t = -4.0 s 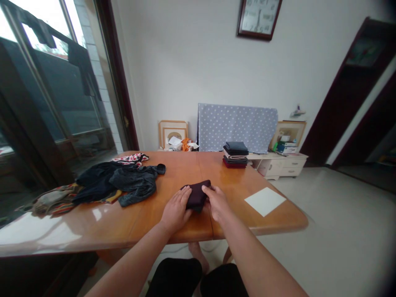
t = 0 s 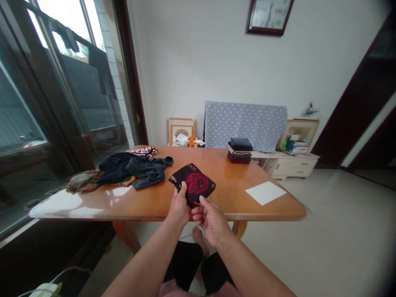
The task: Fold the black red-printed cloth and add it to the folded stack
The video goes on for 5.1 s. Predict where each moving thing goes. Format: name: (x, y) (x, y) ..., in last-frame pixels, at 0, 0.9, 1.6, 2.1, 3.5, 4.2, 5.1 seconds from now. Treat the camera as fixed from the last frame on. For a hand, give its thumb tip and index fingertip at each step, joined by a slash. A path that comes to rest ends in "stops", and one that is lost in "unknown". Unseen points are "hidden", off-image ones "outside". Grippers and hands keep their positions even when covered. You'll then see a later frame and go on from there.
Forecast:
black red-printed cloth: (193, 183) (194, 191) (196, 196) (195, 199) (196, 204) stops
left hand: (185, 182)/(188, 181) (183, 191)/(189, 185) (189, 196)/(189, 187) (188, 198)/(185, 189) (190, 200)/(188, 195) (193, 211)/(196, 205) (201, 213)/(197, 208)
right hand: (203, 197)/(196, 204) (198, 217)/(205, 218) (212, 217)/(211, 228) (201, 218)/(207, 226) (207, 230)/(211, 218) (203, 210)/(204, 206) (198, 222)/(196, 206)

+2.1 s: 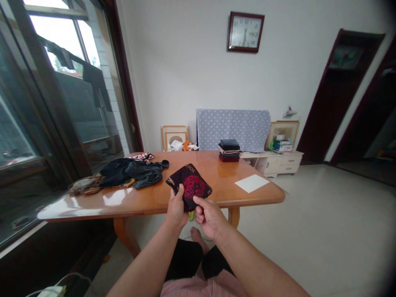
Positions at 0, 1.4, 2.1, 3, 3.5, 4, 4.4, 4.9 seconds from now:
black red-printed cloth: (189, 185) (190, 190) (190, 194) (190, 193) (190, 192) (190, 195) (194, 191) (198, 188)
left hand: (184, 185)/(181, 180) (186, 188)/(184, 186) (189, 197)/(191, 193) (195, 199)/(192, 196) (191, 196)/(194, 195) (189, 196)/(190, 194) (190, 193)/(192, 191) (193, 192)/(195, 191)
right hand: (195, 198)/(200, 205) (200, 207)/(203, 198) (197, 196)/(198, 194) (194, 206)/(192, 194) (192, 209)/(190, 196) (201, 204)/(197, 193) (203, 199)/(197, 202) (197, 201)/(199, 199)

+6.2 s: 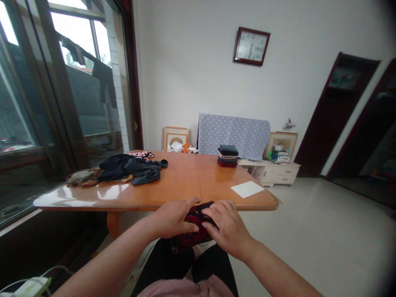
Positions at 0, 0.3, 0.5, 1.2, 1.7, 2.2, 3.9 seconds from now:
black red-printed cloth: (194, 225) (196, 226) (196, 227) (197, 234) (202, 235) (199, 239) (206, 233)
left hand: (195, 230)/(199, 202) (196, 231)/(202, 209) (196, 231)/(203, 210) (197, 234)/(204, 211) (204, 223)/(206, 221) (203, 224)/(205, 224) (201, 213)/(203, 216)
right hand: (207, 223)/(204, 214) (207, 223)/(209, 223) (206, 219)/(210, 218) (211, 209)/(211, 201) (216, 205)/(216, 214) (204, 213)/(204, 206) (212, 203)/(210, 215)

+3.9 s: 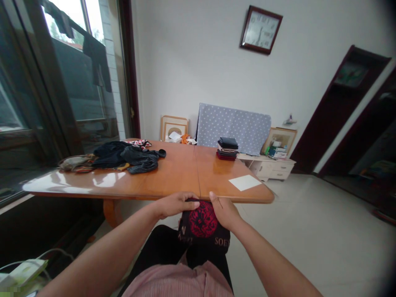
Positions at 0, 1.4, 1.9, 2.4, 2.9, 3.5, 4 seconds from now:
black red-printed cloth: (204, 224) (207, 183) (208, 182) (211, 181) (207, 181) stops
left hand: (200, 204)/(201, 206) (205, 169)/(205, 172) (204, 164)/(202, 170) (210, 176)/(210, 173) (208, 177)/(209, 172) (207, 176)/(209, 171) (197, 161)/(200, 160)
right hand: (211, 194)/(208, 206) (209, 167)/(210, 176) (207, 171)/(208, 178) (215, 162)/(214, 170) (208, 177)/(208, 171) (207, 179)/(208, 171) (223, 171)/(222, 169)

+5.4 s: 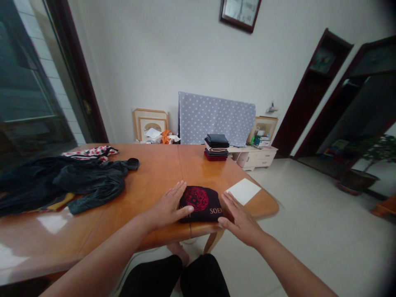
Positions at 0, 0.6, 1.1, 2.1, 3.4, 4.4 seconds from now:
black red-printed cloth: (201, 204) (201, 204) (199, 204) (196, 201) (192, 162) (194, 155)
left hand: (190, 209)/(187, 184) (204, 187)/(200, 190) (200, 186)/(198, 192) (184, 180)/(186, 184) (181, 177)/(181, 180) (182, 178)/(182, 181)
right hand: (222, 221)/(222, 196) (230, 218)/(228, 204) (209, 221)/(208, 198) (200, 218)/(189, 195) (192, 170)/(188, 158) (194, 161)/(191, 151)

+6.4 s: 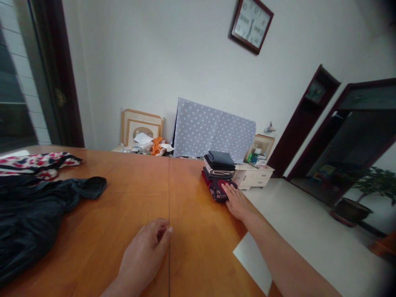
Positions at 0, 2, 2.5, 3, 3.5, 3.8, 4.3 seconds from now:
right hand: (230, 202)/(223, 186) (223, 183)/(226, 182) (212, 187)/(213, 182) (228, 185)/(230, 180) (212, 187)/(214, 181) (209, 189)/(212, 182) (232, 191)/(224, 191)

